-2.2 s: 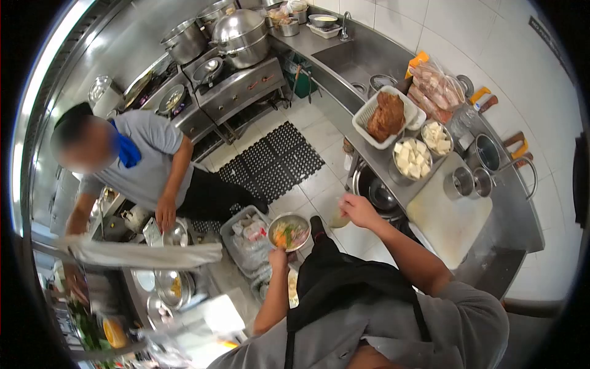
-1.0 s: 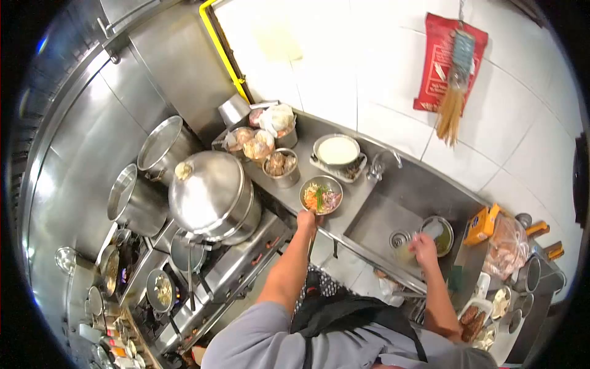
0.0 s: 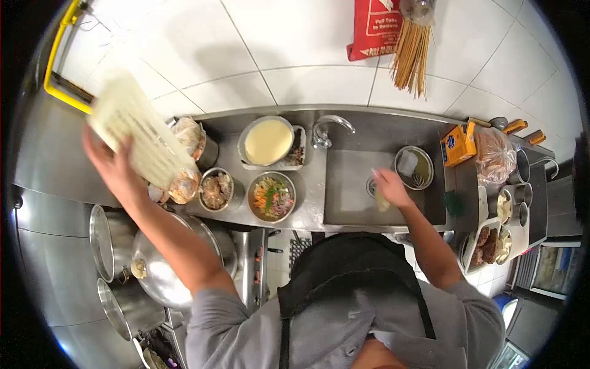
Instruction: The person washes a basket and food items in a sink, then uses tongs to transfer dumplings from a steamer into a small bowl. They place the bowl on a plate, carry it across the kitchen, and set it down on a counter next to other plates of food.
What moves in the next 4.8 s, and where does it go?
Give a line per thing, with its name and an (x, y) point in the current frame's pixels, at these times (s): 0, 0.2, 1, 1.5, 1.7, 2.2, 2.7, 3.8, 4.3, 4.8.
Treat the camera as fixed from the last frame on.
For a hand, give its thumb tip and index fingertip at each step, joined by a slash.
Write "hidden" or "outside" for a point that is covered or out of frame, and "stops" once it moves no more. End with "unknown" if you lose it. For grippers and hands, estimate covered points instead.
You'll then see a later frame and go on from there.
small clear plastic bag: (383, 199) (355, 173) (381, 171) (396, 170) (401, 169) (368, 166) (353, 183) (361, 174) (386, 179) hidden
cream plastic strainer basket: (140, 131) (240, 184) (307, 205) (360, 185) (356, 183) stops
left hand: (127, 130)/(93, 124) (207, 192)/(211, 172) (272, 204)/(299, 186) (350, 172)/(350, 169) (352, 162)/(339, 161) (368, 177)/(364, 160) (353, 195)/(341, 182) (358, 161)/(351, 160) (363, 153)/(362, 152) (352, 174)/(352, 173)
right hand: (375, 175)/(378, 178) (346, 144)/(347, 146) (323, 140)/(323, 142) (408, 146)/(403, 149) (407, 143)/(401, 144) (378, 150)/(374, 153) (348, 175)/(348, 178) (365, 167)/(366, 170) (391, 186)/(388, 185) (430, 333)/(428, 336)

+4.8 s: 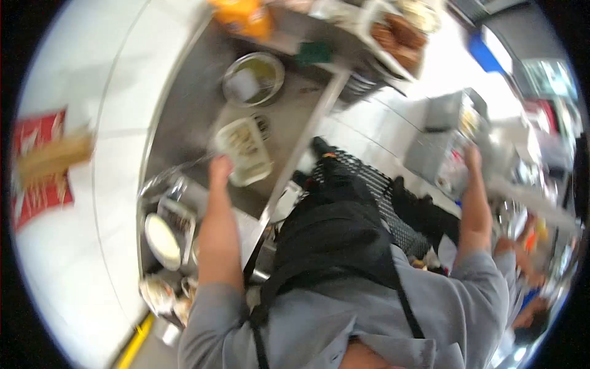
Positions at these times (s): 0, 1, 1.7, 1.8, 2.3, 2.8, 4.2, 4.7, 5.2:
large handful of shucked oysters: (242, 142) (242, 142) (239, 152) (239, 154) (237, 162) hidden (226, 188) (238, 185) (240, 183)
left hand: (226, 156)/(227, 154) (200, 147)/(206, 144) (191, 143)/(199, 141) (200, 140)/(203, 142) (235, 169)/(236, 164) (203, 155)/(210, 153) (210, 194)/(210, 184) (224, 189)/(226, 183) (227, 187)/(229, 185)
right hand: (460, 146)/(462, 148) (246, 141)/(248, 138) (239, 153)/(229, 146) (239, 153)/(232, 147) (221, 168)/(222, 168) (235, 150)/(226, 148) (251, 158)/(246, 158) (215, 162)/(217, 162) (238, 158)/(236, 159)

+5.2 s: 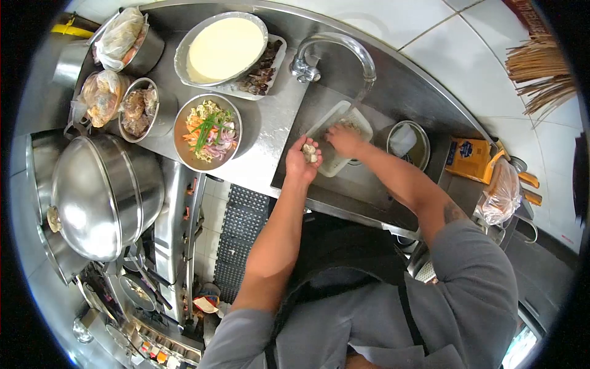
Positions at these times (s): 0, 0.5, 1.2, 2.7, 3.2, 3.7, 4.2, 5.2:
large handful of shucked oysters: (310, 152) (307, 156) (313, 145) (319, 143) (308, 159) (308, 163) (308, 162) (312, 167)
left hand: (303, 137)/(309, 141) (302, 141)/(307, 144) (305, 134)/(311, 135) (309, 128)/(318, 125) (303, 141)/(309, 145) (302, 146)/(309, 149) (304, 146)/(310, 147) (306, 149)/(313, 153)
right hand: (332, 141)/(327, 136) (327, 130)/(320, 124) (320, 128)/(315, 127) (319, 135)/(316, 131) (330, 131)/(323, 122) (326, 130)/(324, 124) (324, 121)/(324, 119) (342, 130)/(337, 123)

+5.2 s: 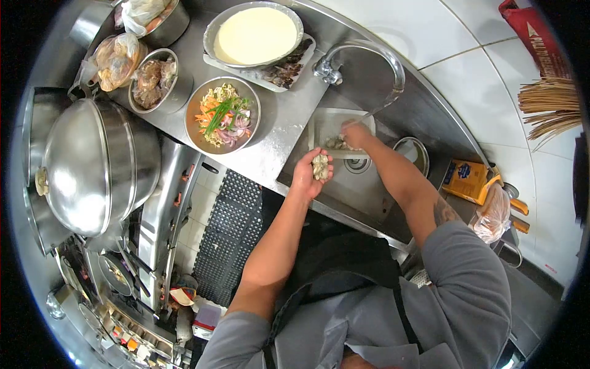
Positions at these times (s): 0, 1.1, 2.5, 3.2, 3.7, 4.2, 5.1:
large handful of shucked oysters: (320, 167) (322, 147) (322, 148) (318, 163) (318, 162) (326, 143) (321, 167)
left hand: (317, 149)/(323, 154) (317, 130)/(324, 134) (313, 131)/(323, 133) (306, 144)/(321, 144) (307, 143)/(322, 143) (315, 127)/(327, 127) (314, 148)/(327, 151)
right hand: (348, 137)/(345, 130) (347, 133)/(339, 127) (353, 129)/(352, 125) (339, 125)/(340, 124) (346, 121)/(345, 119) (340, 131)/(333, 122) (336, 127)/(333, 123)

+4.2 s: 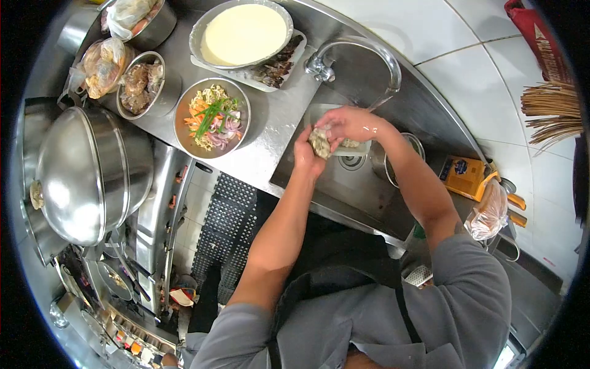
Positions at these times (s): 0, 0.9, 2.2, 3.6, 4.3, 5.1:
large handful of shucked oysters: (320, 142) (315, 167) (315, 160) (310, 160) (311, 161) (318, 150)
left hand: (308, 126)/(320, 125) (307, 148)/(320, 151) (301, 140)/(319, 140) (293, 143)/(310, 142) (294, 143)/(313, 142) (305, 132)/(319, 130)
right hand: (334, 129)/(326, 121) (330, 124)/(327, 120) (315, 126)/(316, 115) (324, 125)/(323, 120) (330, 120)/(328, 117) (328, 132)/(326, 124)

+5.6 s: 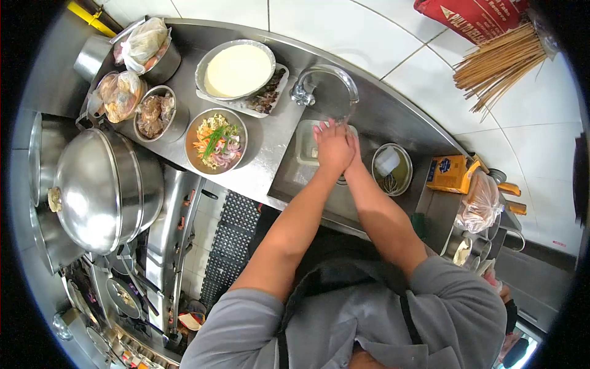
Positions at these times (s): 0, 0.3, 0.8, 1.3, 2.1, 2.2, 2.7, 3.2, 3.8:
large handful of shucked oysters: (331, 166) (344, 167) (327, 168) (285, 163) (218, 138) stops
small handful of shucked oysters: hidden hidden hidden (320, 153) (326, 153) (325, 153) (329, 143) (332, 134) (337, 129)
left hand: (351, 137)/(343, 129) (330, 151)/(330, 146) (312, 154)/(328, 154) (263, 145)/(281, 143) (257, 174)/(250, 163) (256, 174)/(250, 166) (257, 176)/(264, 168) (325, 123)/(335, 121) (334, 116)/(342, 109)
right hand: (345, 126)/(331, 123) (350, 153)/(342, 152) (325, 160)/(322, 158) (329, 142)/(331, 139) (327, 155)/(330, 149) (326, 154)/(327, 149) (323, 134)/(321, 135) (334, 132)/(332, 125) (344, 121)/(342, 118)

